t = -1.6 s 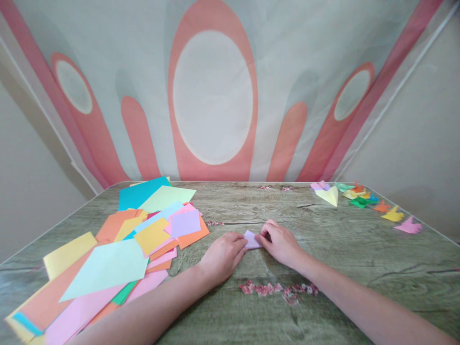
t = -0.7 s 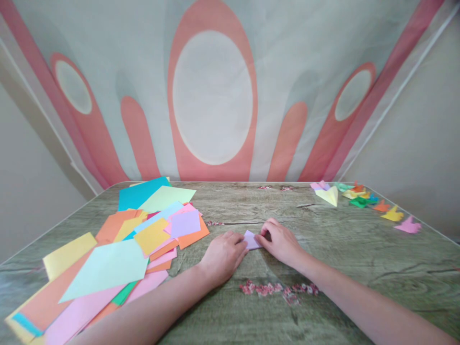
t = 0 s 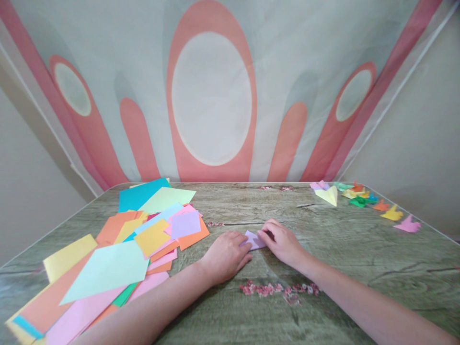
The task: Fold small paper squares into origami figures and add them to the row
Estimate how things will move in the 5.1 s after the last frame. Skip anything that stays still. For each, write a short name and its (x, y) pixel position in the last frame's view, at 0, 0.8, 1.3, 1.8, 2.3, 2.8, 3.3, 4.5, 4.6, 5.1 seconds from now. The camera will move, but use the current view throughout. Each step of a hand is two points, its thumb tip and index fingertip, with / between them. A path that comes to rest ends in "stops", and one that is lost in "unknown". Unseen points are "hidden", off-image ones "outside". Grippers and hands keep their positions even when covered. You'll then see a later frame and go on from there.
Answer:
small lavender origami paper: (254, 241) (248, 231) (248, 225) (249, 226) stops
left hand: (254, 258)/(252, 249) (252, 249)/(253, 234) (249, 242)/(252, 229) (249, 242)/(252, 230) (249, 242)/(251, 230) (250, 243)/(251, 229) (250, 244)/(252, 236) (236, 237)/(236, 240) (235, 236)/(235, 238) (235, 233)/(236, 230)
right hand: (262, 233)/(264, 238) (259, 243)/(249, 234) (260, 238)/(249, 231) (262, 238)/(249, 232) (276, 234)/(269, 234) (265, 237)/(255, 233) (263, 236)/(254, 234) (272, 231)/(267, 233) (269, 230)/(265, 227) (260, 235)/(263, 229)

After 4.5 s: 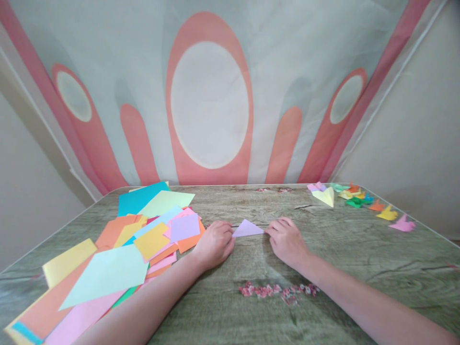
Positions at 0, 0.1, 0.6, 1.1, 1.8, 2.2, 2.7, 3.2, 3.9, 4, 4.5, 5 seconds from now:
left hand: (235, 239)/(235, 242) (234, 238)/(234, 240) (234, 235)/(235, 232) (235, 238)/(242, 229) (240, 243)/(243, 245) (238, 242)/(242, 242) (239, 245)/(243, 244) (241, 244)/(242, 248) (240, 237)/(245, 227) (242, 239)/(247, 232) (243, 244)/(252, 238) (244, 246)/(255, 239)
right hand: (271, 232)/(265, 234) (267, 231)/(263, 228) (259, 237)/(261, 231) (259, 239)/(259, 238) (260, 241)/(250, 233) (266, 234)/(255, 232) (261, 239)/(254, 237) (262, 240)/(257, 241) (258, 231)/(261, 236) stops

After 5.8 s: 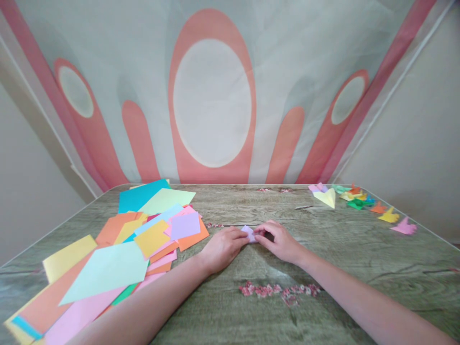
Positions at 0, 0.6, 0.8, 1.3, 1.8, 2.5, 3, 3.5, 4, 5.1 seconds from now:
left hand: (244, 246)/(255, 242) (242, 243)/(254, 238) (242, 244)/(253, 238) (241, 243)/(253, 235) (240, 243)/(252, 237) (240, 242)/(251, 236) (241, 243)/(251, 235) (241, 242)/(251, 234) (242, 239)/(251, 232) (241, 237)/(248, 231)

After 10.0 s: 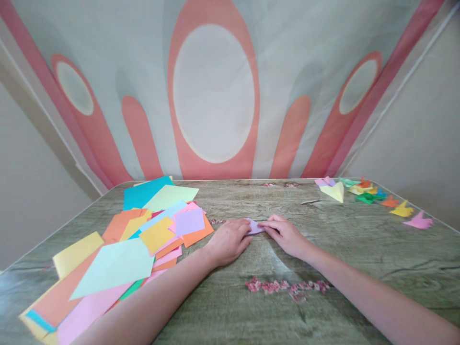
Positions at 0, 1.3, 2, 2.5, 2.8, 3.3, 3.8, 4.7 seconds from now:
left hand: (251, 240)/(253, 231) (252, 241)/(258, 229) (254, 242)/(258, 229) (253, 241)/(257, 229) (254, 241)/(256, 227) (254, 242)/(255, 227) (255, 242)/(257, 230) (241, 249)/(236, 238)
right hand: (265, 228)/(257, 225) (266, 227)/(261, 222) (264, 238)/(256, 231) (261, 244)/(253, 233) (260, 245)/(252, 234) (272, 241)/(271, 234) (263, 241)/(257, 235) (263, 242)/(258, 235)

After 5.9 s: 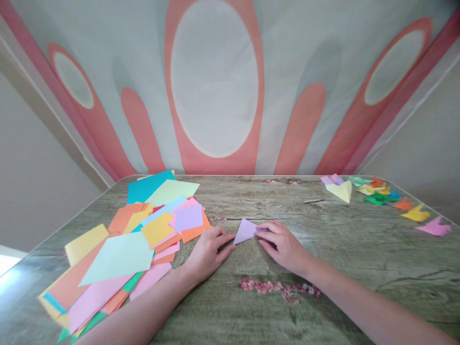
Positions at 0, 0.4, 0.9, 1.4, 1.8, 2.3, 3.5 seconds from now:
left hand: (233, 247)/(238, 238) (234, 249)/(240, 242) (246, 253)/(248, 218) (247, 261)/(250, 233) (248, 261)/(250, 239) (244, 239)/(242, 249) (258, 274)/(257, 240)
right hand: (261, 242)/(253, 236) (260, 239)/(254, 223) (259, 239)/(253, 221) (270, 239)/(259, 236) (266, 239)/(258, 240) (263, 233)/(265, 241) (264, 232)/(260, 229)

